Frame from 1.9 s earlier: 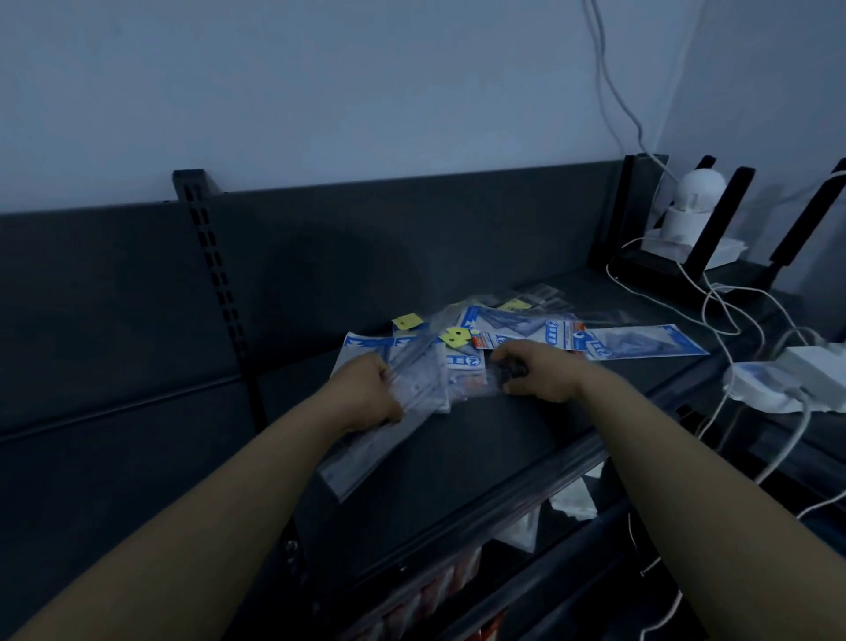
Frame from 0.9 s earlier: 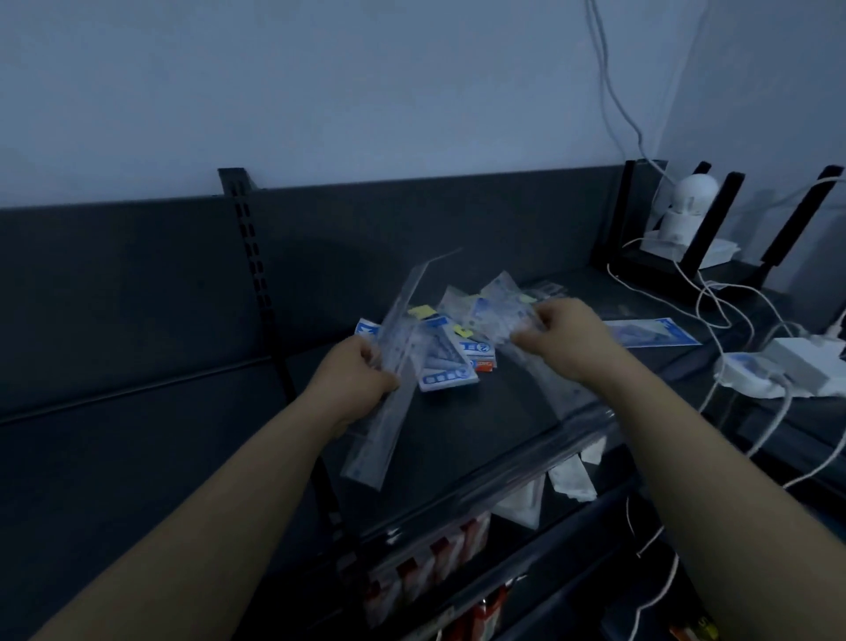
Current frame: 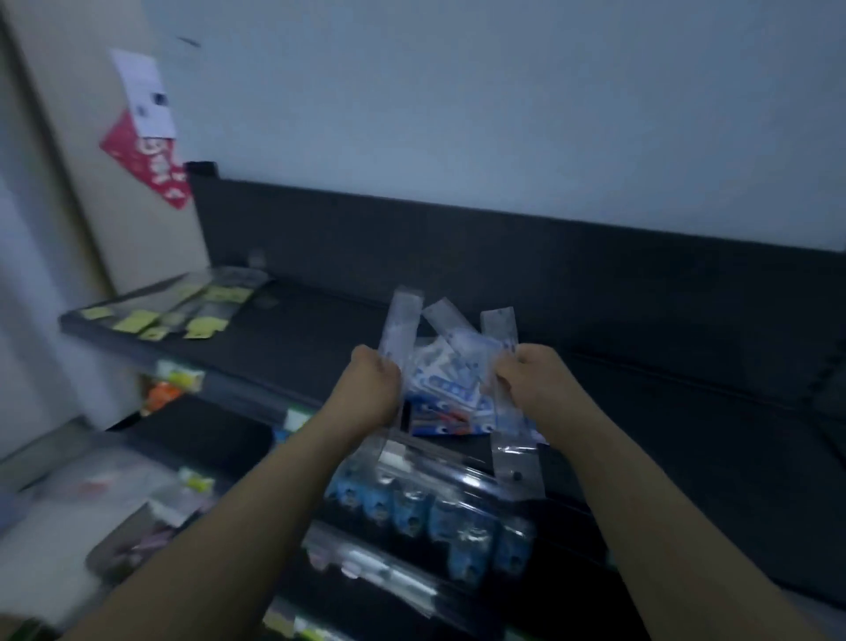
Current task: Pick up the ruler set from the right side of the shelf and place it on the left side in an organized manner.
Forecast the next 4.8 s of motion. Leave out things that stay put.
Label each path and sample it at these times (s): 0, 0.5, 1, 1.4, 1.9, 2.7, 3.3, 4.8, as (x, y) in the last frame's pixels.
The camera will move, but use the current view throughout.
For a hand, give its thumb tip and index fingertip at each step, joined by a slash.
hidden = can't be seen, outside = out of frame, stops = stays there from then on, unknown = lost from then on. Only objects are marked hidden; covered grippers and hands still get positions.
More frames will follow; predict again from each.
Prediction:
long ruler in clear sleeve: (391, 370) (220, 344) (157, 301) (169, 296) (158, 285) hidden hidden hidden
pair of clear sleeved rulers: (505, 397) (309, 328) (225, 300) (201, 287) (195, 282) hidden hidden hidden
left hand: (387, 364)/(382, 365) (212, 333)/(208, 332) (153, 301)/(156, 295) (162, 293)/(160, 284) (236, 293)/(242, 286) (533, 369)/(540, 359) (836, 411)/(831, 413) outside
right hand: (501, 366)/(499, 380) (305, 299)/(299, 315) (231, 285)/(231, 291) (217, 280)/(222, 280) (261, 291)/(278, 274) (568, 399)/(593, 370) outside outside

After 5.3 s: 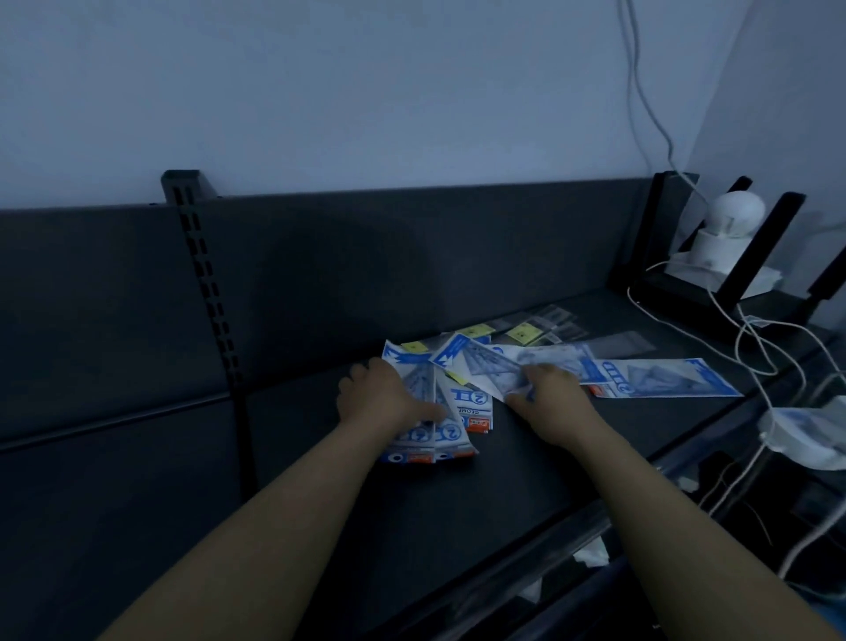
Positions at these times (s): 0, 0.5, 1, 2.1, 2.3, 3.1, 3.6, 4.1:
blue and white ruler set packet: (410, 400) (365, 421) (391, 415) outside outside hidden hidden hidden
blue and white ruler set packet: (500, 373) (491, 390) (452, 390) outside outside outside outside hidden
left hand: (447, 415)/(377, 366) (399, 431)/(374, 406) (392, 418)/(386, 403) outside outside outside (314, 431)/(308, 398) (449, 396)/(431, 371)
right hand: (507, 396)/(520, 385) (483, 415)/(516, 394) (460, 394)/(460, 395) outside outside outside (413, 418)/(421, 396) (542, 401)/(540, 413)

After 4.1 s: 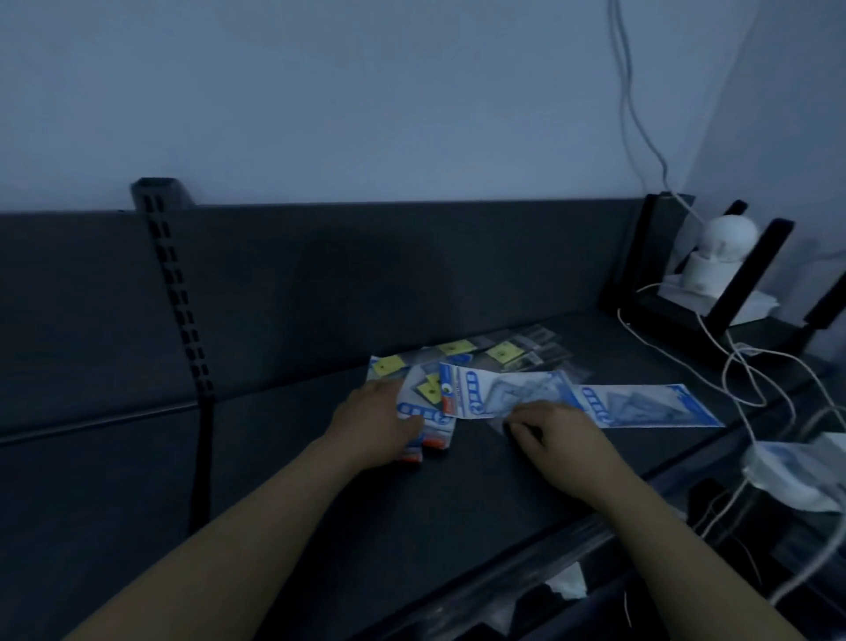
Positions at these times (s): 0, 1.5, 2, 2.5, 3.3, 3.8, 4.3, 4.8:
blue and white ruler set packet: (397, 410) (389, 437) (394, 453) (363, 460) (287, 456) (263, 472) (248, 495) (279, 506)
blue and white ruler set packet: (509, 393) (462, 461) (451, 477) (405, 514) (371, 531) (293, 567) (288, 588) (288, 588)
blue and white ruler set packet: (430, 403) (430, 403) (430, 403) (430, 403) (430, 403) (430, 403) (430, 403) (415, 464)
left hand: (421, 415)/(406, 387) (387, 423)/(386, 428) (412, 477)/(394, 468) (386, 518)/(364, 454) (307, 461)/(319, 448) (282, 489)/(277, 490) (269, 507)/(263, 505) (300, 540)/(295, 532)
right hand: (515, 424)/(513, 437) (496, 434)/(490, 410) (523, 432)/(520, 433) (435, 473)/(437, 435) (416, 471)/(430, 438) (361, 491)/(366, 445) (398, 484)/(405, 475) (386, 505)/(426, 463)

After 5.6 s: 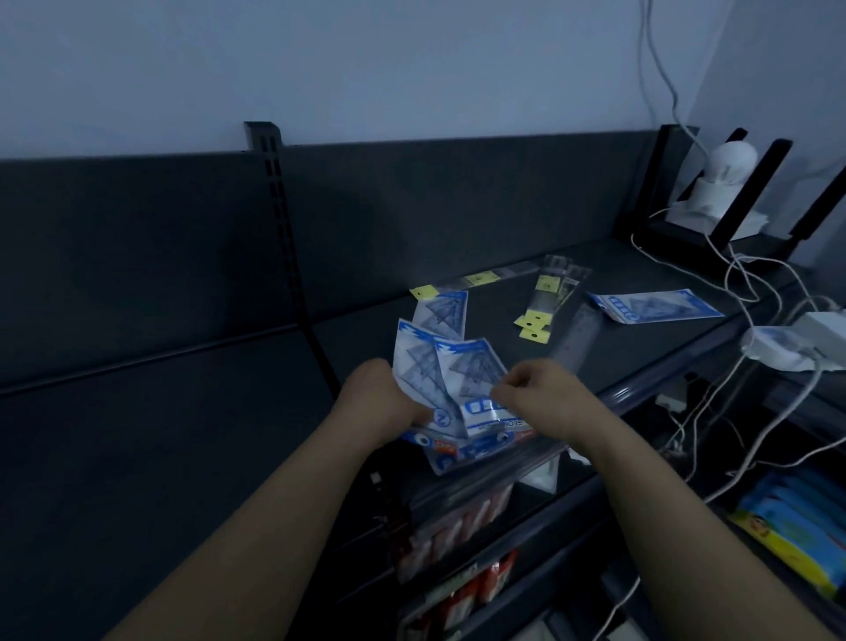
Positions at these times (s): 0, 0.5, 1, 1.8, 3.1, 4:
blue and white ruler set packet: (426, 387) (405, 388) (253, 367) outside hidden hidden
blue and white ruler set packet: (456, 436) (428, 442) (310, 443) outside hidden hidden
blue and white ruler set packet: (478, 386) (445, 384) (314, 350) outside hidden hidden
blue and white ruler set packet: (440, 319) (440, 319) (440, 319) hidden (452, 321) (504, 340)
blue and white ruler set packet: (656, 307) (656, 307) (656, 307) (656, 307) (656, 307) (569, 344)
plain clear sleeved ruler: (575, 340) (575, 340) (575, 340) hidden (544, 340) hidden
left hand: (431, 411)/(418, 407) (427, 397)/(413, 404) (261, 385)/(252, 376) outside (465, 331)/(445, 321) (514, 321)/(478, 279)
right hand: (484, 390)/(503, 404) (456, 411)/(460, 388) (330, 373)/(327, 350) outside (556, 328)/(538, 330) (581, 348)/(591, 301)

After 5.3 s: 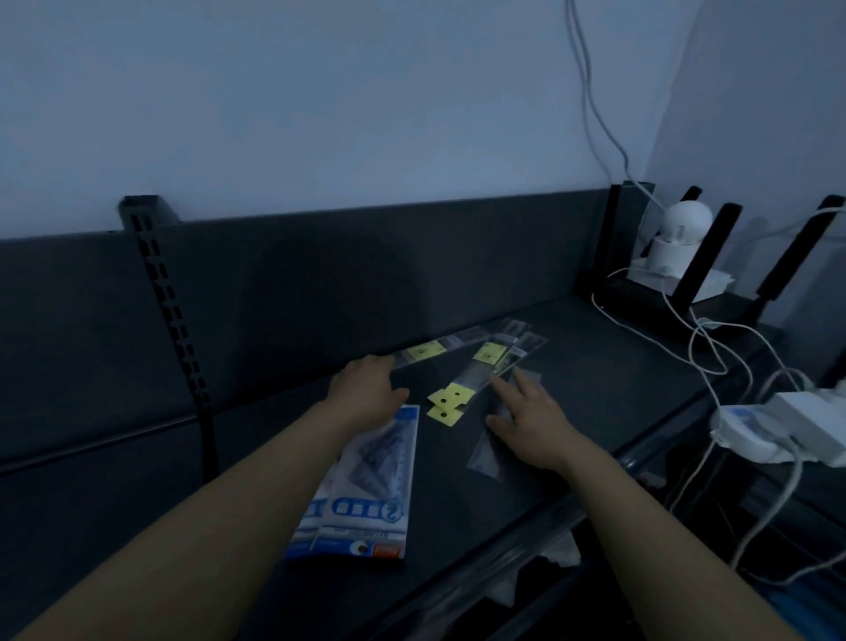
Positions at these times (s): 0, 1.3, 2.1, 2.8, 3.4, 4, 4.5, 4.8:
bunch of yellow-tagged rulers: (481, 367) (497, 376) (434, 356) (384, 398) (262, 412) hidden hidden hidden
plain clear sleeved ruler: (502, 426) (546, 428) (542, 376) (510, 395) (358, 372) outside hidden hidden
single yellow-tagged ruler: hidden hidden (500, 387) (514, 401) (335, 387) outside hidden hidden
left hand: (407, 388)/(395, 369) (506, 394)/(481, 383) (440, 358)/(441, 351) (390, 401)/(395, 391) (265, 406)/(271, 397) unknown
right hand: (485, 413)/(489, 369) (536, 399)/(556, 377) (530, 367)/(535, 372) (504, 413)/(526, 396) (331, 368)/(344, 387) outside unknown

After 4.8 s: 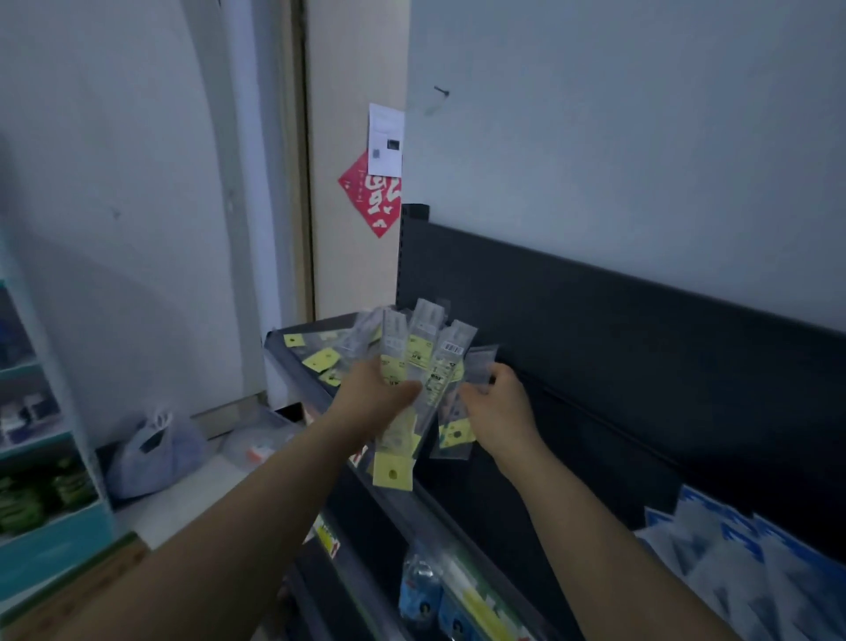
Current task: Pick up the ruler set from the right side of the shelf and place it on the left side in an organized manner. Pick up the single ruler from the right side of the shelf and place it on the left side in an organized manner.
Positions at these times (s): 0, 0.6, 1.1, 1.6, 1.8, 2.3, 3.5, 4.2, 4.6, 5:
bunch of yellow-tagged rulers: (411, 390) (386, 350) stops
plain clear sleeved ruler: (467, 400) (416, 363) (412, 369) (412, 369) (412, 369) hidden hidden hidden hidden hidden
single yellow-tagged ruler: (461, 399) (411, 359) (412, 371) (412, 371) (412, 371) hidden hidden hidden hidden hidden
left hand: (418, 379)/(413, 373) (384, 333)/(374, 318) (403, 339)/(400, 329) (511, 394)/(522, 388) (607, 452)/(621, 447) outside unknown
right hand: (467, 379)/(481, 362) (415, 349)/(425, 352) (422, 364)/(429, 369) (525, 420)/(553, 401) (624, 492)/(658, 469) outside unknown

